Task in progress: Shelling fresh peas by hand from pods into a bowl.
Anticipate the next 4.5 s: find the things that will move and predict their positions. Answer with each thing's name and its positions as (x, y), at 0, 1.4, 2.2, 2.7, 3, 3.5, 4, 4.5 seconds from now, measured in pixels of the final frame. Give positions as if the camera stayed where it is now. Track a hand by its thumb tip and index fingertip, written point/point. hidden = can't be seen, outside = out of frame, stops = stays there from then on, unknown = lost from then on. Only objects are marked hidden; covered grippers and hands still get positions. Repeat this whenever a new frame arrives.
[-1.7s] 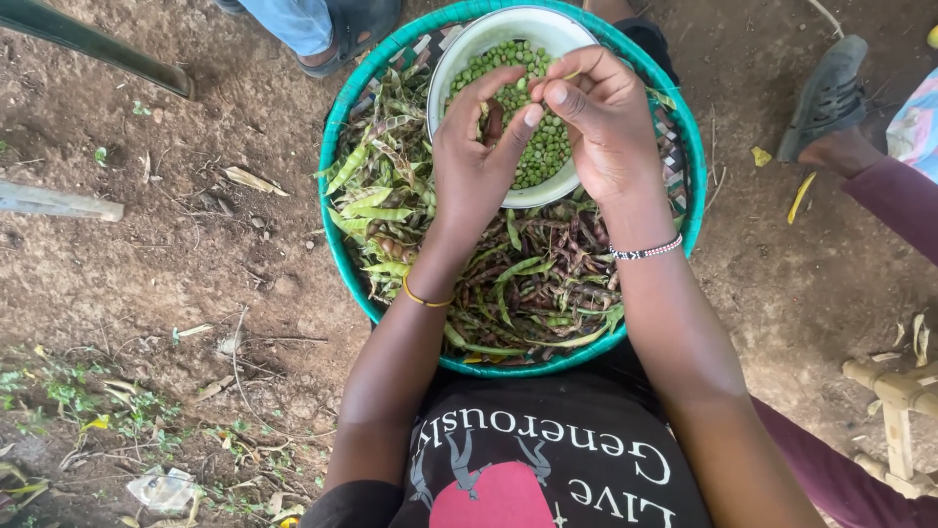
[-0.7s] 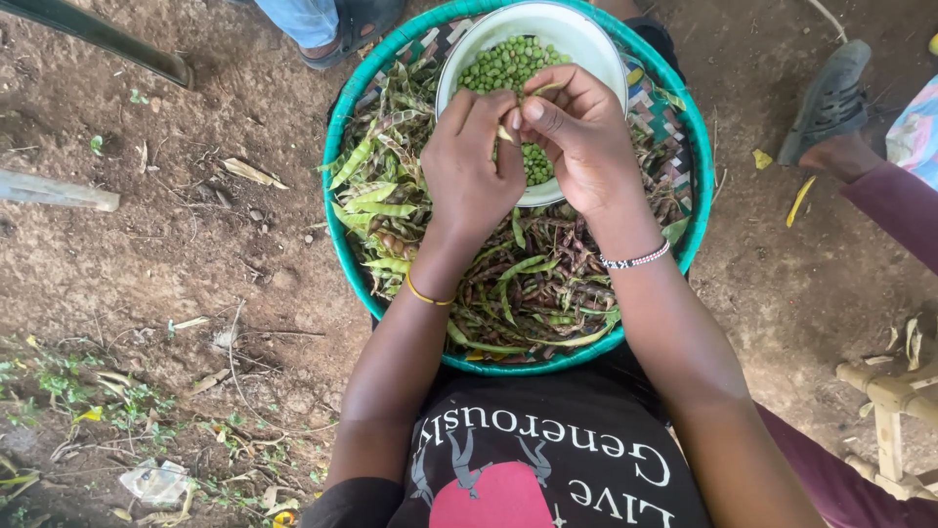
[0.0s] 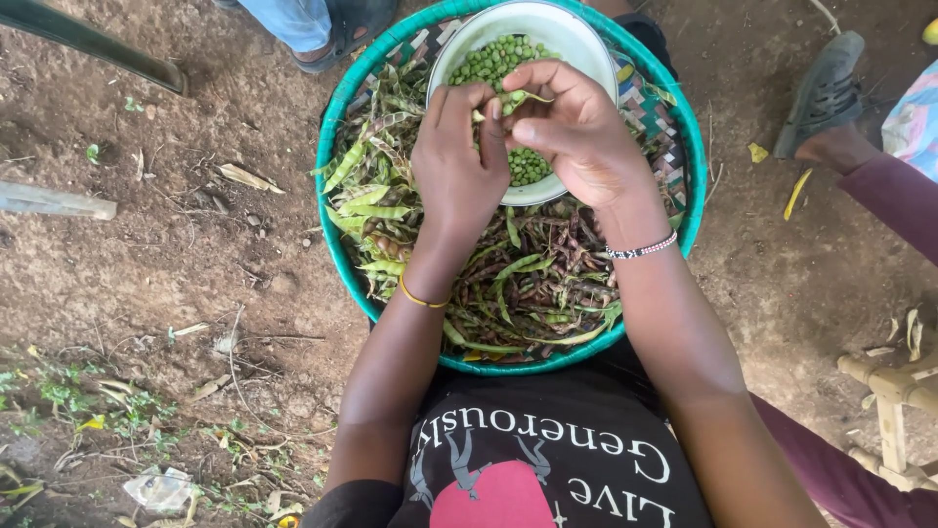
mottled green pea pod: (513, 100) (426, 64) (508, 79) hidden hidden hidden hidden hidden
mottled green pea pod: hidden hidden hidden hidden (369, 134) (478, 90) (492, 109) (499, 107)
left hand: (489, 103)/(489, 100) (440, 85)/(450, 87) (461, 99)/(480, 89) (353, 185)/(348, 129) (448, 167)/(422, 68) (485, 98)/(491, 46) (491, 106)/(503, 111) (489, 100)/(493, 104)
right hand: (514, 128)/(506, 86) (557, 73)/(551, 67) (560, 81)/(548, 68) (482, 188)/(464, 183) (513, 139)/(491, 131) (493, 127)/(502, 129) (514, 141)/(505, 141) (502, 127)/(513, 135)

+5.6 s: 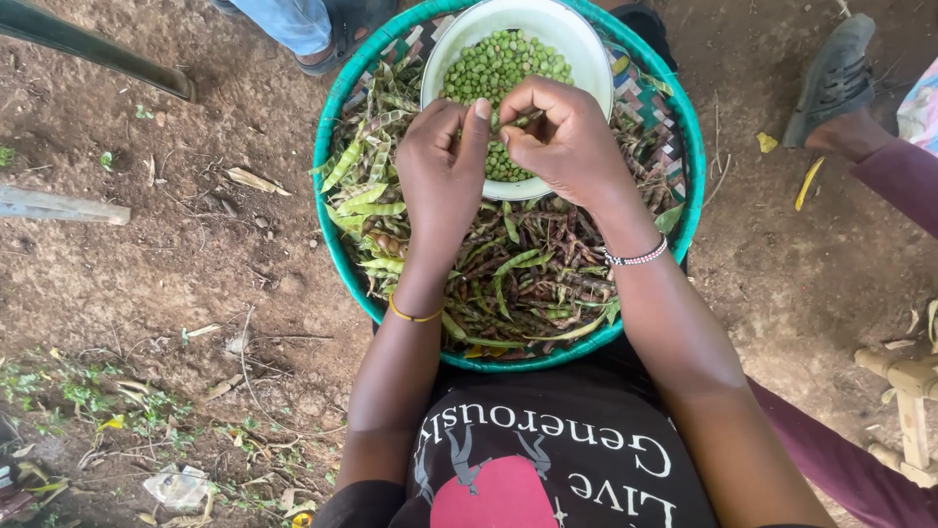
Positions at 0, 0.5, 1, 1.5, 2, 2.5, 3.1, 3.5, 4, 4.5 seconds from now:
mottled green pea pod: (495, 119) (515, 121) (506, 118) (497, 118) (494, 95) (500, 101) (506, 107) (508, 117) (523, 114) (500, 116)
left hand: (482, 104)/(474, 152) (509, 122)/(513, 157) (490, 110)/(490, 140) (490, 115)/(492, 125) (464, 108)/(471, 107) (476, 112)/(474, 107) (506, 118)/(499, 120) (494, 118)/(501, 128) (514, 126)/(516, 129) (491, 120)/(491, 111)
right hand: (504, 134)/(505, 135) (517, 97)/(527, 122) (517, 113)/(515, 119) (502, 108)/(501, 114) (547, 85)/(542, 71) (487, 136)/(492, 130) (515, 103)/(514, 95) (521, 101)/(509, 110) (536, 91)/(524, 102) (499, 113)/(501, 94)

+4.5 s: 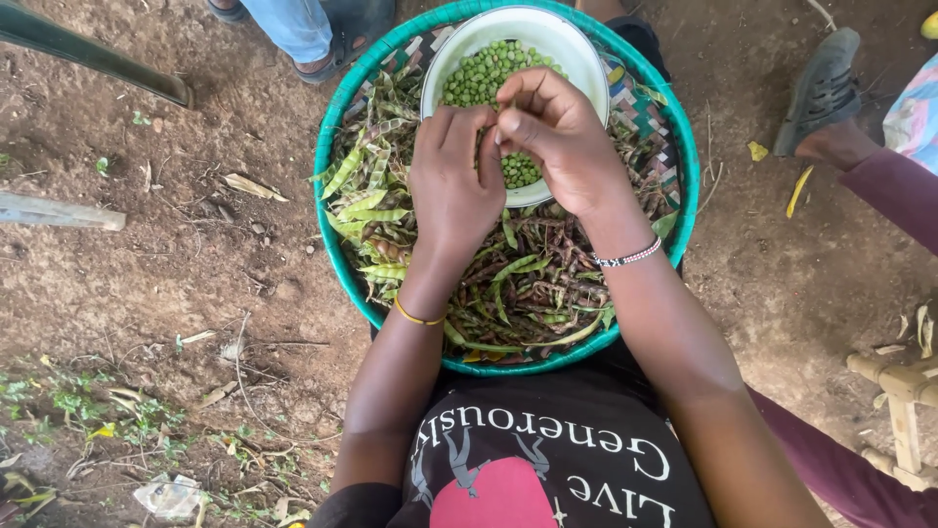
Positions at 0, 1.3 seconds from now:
left hand: (491, 127)/(491, 118) (502, 128)/(507, 132)
right hand: (499, 120)/(501, 102) (527, 116)/(522, 112)

